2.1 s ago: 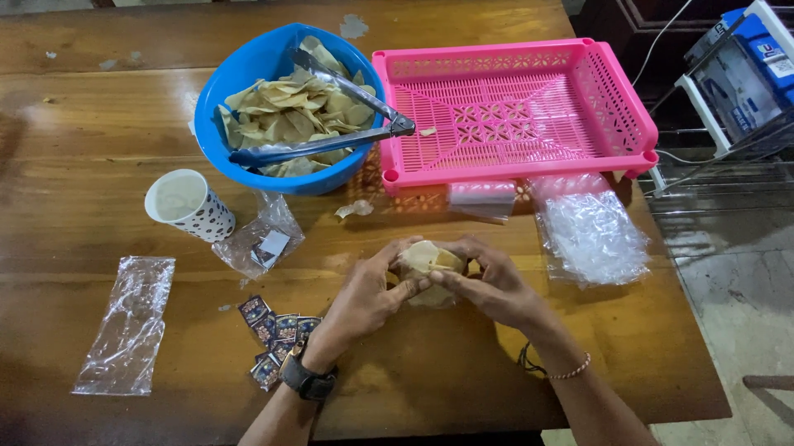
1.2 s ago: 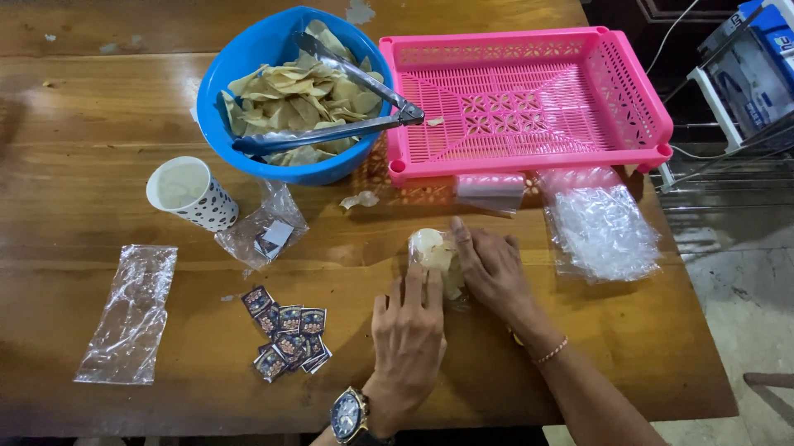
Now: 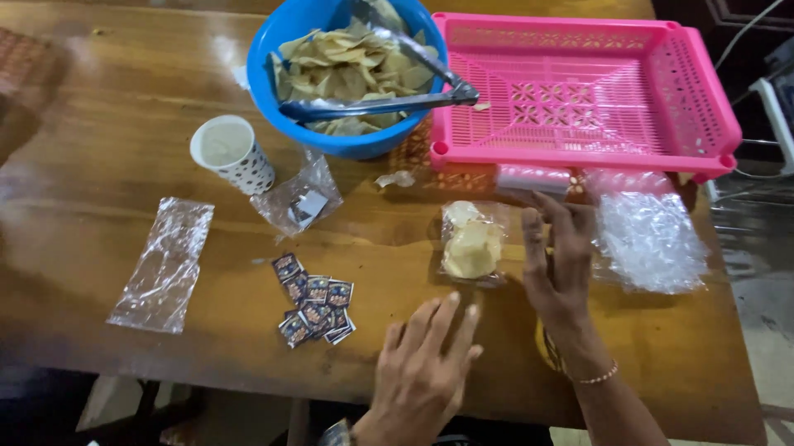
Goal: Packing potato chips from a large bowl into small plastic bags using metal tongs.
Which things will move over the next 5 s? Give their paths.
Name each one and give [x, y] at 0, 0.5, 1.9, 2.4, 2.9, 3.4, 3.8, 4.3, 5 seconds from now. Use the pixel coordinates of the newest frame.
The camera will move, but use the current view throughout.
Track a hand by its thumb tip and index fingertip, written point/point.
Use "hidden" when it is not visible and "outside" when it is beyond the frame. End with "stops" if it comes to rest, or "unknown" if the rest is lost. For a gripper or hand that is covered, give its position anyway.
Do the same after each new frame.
dark printed sticker label: hidden hidden [455, 241] [457, 244] [464, 246] [466, 272] [479, 248] [490, 226] [480, 234]
white square sticker backing paper: hidden hidden hidden hidden hidden [460, 264] [461, 268] [475, 289] [478, 287]
left hand: [469, 340]/[463, 297] [338, 302]/[324, 268] [467, 250]/[458, 245] [466, 248]/[458, 244] [472, 252]/[464, 246] [466, 254]/[468, 271] [455, 258]/[462, 258] [468, 284]/[463, 284] [478, 282]/[482, 263]
right hand: [528, 217]/[528, 197] [493, 234]/[495, 224] [477, 247]/[469, 235] [482, 253]/[471, 245] [479, 249]/[479, 243] [473, 266]/[474, 261] [489, 252]/[491, 249] [506, 220]/[513, 227] [488, 233]/[491, 234]

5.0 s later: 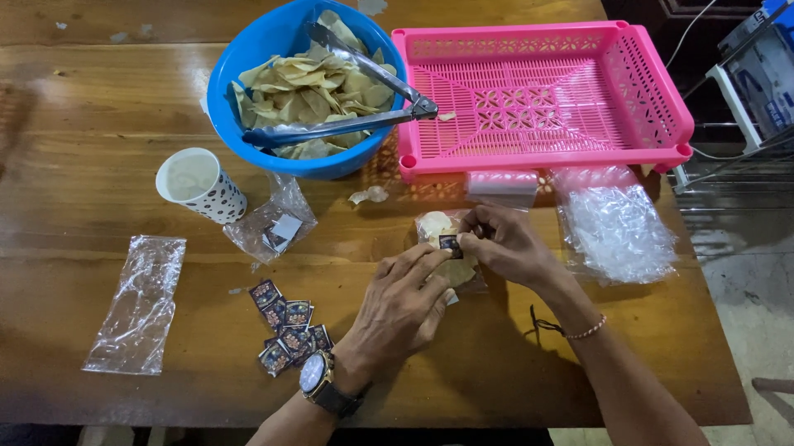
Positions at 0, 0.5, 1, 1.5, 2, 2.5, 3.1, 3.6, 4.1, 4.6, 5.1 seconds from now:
small clear bag of chips: [449, 251] [449, 251] [449, 251] [449, 251] [449, 251] [449, 251] [448, 255] [455, 254] [504, 117] [433, 43] [432, 49]
dark printed sticker label: [450, 244] [450, 247] [447, 251] [450, 249] [450, 249] [450, 249] [449, 255] [451, 260] [506, 131] [432, 49] [430, 53]
white square sticker backing paper: [450, 297] [447, 296] [445, 294] [441, 281] [465, 275] [512, 286] stops
left hand: [451, 293]/[452, 273] [452, 291]/[439, 289] [449, 288]/[438, 286] [434, 273]/[434, 265] [432, 271]/[434, 259] [433, 276]/[427, 241] [436, 290]/[429, 256] [417, 291]/[429, 262] [450, 292]/[442, 250] [452, 298]/[447, 263] [456, 308]/[454, 274]
right hand: [458, 242]/[461, 243] [457, 249]/[460, 233] [451, 251]/[444, 244] [447, 281]/[436, 272] [478, 279]/[478, 286] [512, 272]/[527, 257] [456, 249]/[468, 249] [457, 264]/[449, 230] [517, 130]/[511, 124] [442, 46]/[446, 54] [436, 53]/[434, 57]

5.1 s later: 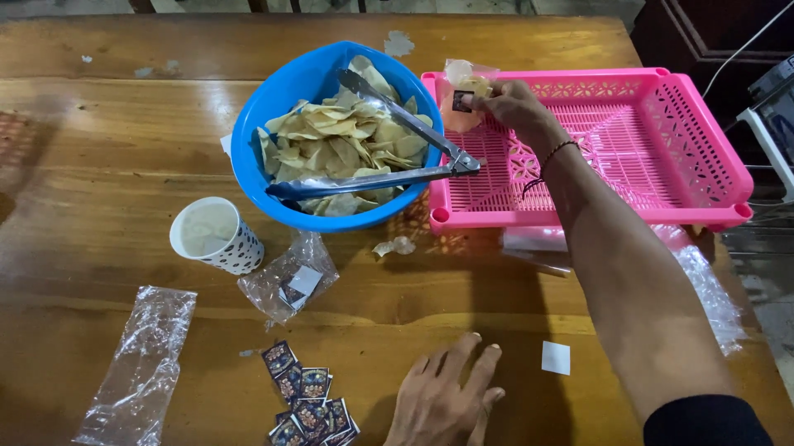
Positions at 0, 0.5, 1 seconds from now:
right hand: [468, 100]/[466, 103] [474, 100]/[474, 100] [513, 67]/[537, 74]

